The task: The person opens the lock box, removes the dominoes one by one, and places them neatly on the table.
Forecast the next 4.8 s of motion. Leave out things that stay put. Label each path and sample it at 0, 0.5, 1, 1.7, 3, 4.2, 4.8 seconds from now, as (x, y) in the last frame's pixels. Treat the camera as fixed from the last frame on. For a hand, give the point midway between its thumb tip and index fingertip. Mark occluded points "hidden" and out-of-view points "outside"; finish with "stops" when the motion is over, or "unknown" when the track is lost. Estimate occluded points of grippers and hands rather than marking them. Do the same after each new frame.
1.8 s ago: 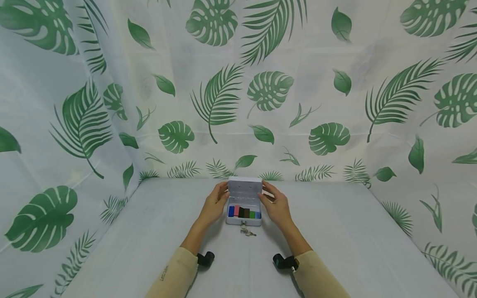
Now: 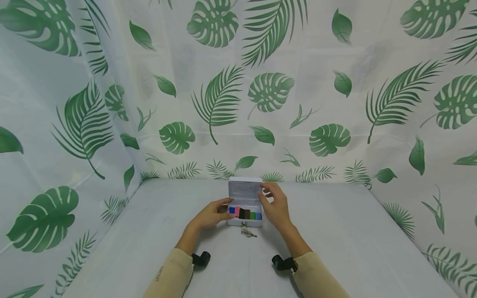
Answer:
right hand: (266, 189) (255, 199) (254, 202) (250, 203) (248, 211) stops

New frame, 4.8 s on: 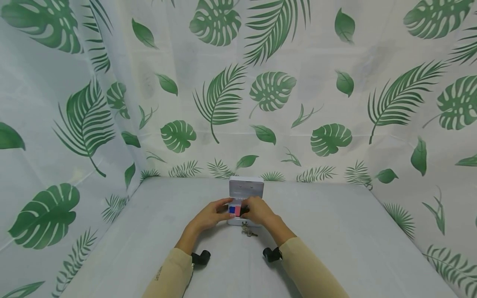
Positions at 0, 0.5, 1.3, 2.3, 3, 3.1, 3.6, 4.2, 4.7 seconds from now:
black domino: (243, 210) (243, 209) (243, 207) (245, 203) (245, 202) (245, 203) (248, 201) (255, 199) (260, 198)
right hand: (248, 212) (248, 211) (248, 208) (252, 204) (252, 203) (252, 203) (255, 202) (262, 200) (267, 199)

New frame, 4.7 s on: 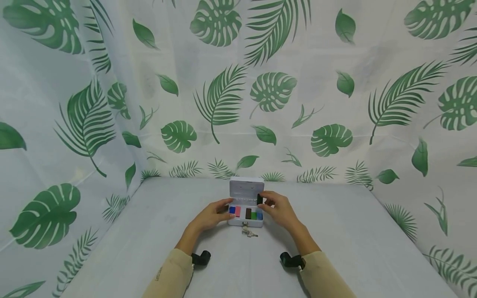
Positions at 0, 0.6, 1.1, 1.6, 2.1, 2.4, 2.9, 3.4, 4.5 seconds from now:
black domino: (260, 199) (263, 200) (267, 201) (268, 204) (269, 207) (269, 209) (269, 211) (268, 212) (268, 214)
right hand: (267, 199) (270, 200) (273, 201) (275, 204) (275, 208) (276, 210) (275, 212) (275, 213) (272, 205)

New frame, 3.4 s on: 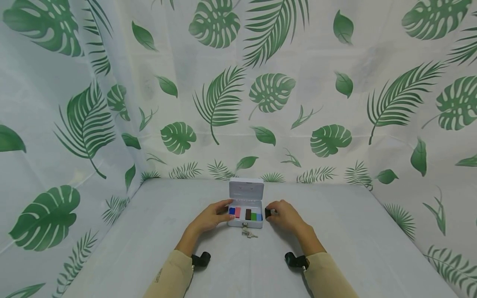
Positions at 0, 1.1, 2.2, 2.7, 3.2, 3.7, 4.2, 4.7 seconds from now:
right hand: (275, 214) (272, 206) (260, 208) (258, 211) (257, 212) stops

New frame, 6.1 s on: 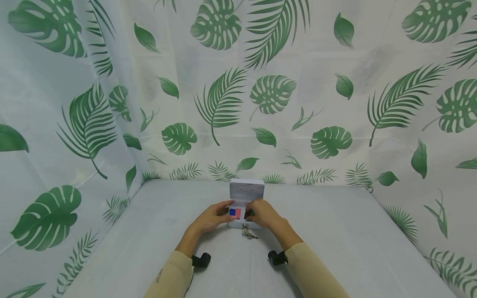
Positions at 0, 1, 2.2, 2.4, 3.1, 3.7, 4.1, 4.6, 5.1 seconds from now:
brown domino: (248, 214) (249, 212) (254, 206) (255, 206) (263, 205) (268, 207) (271, 210) (274, 212) (274, 214)
right hand: (254, 216) (254, 214) (260, 207) (261, 206) (269, 206) (274, 208) (278, 212) stops

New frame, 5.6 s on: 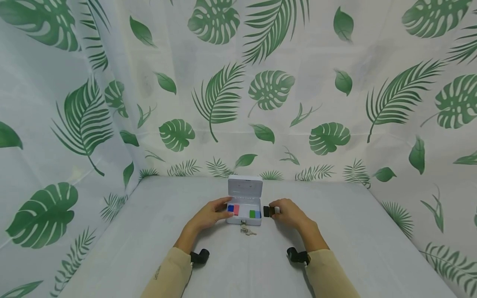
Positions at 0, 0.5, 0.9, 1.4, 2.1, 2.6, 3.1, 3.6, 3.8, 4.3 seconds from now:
right hand: (278, 213) (279, 213) (278, 210) (276, 206) (265, 200) (259, 202) (257, 204) (256, 207) (255, 208) (258, 211)

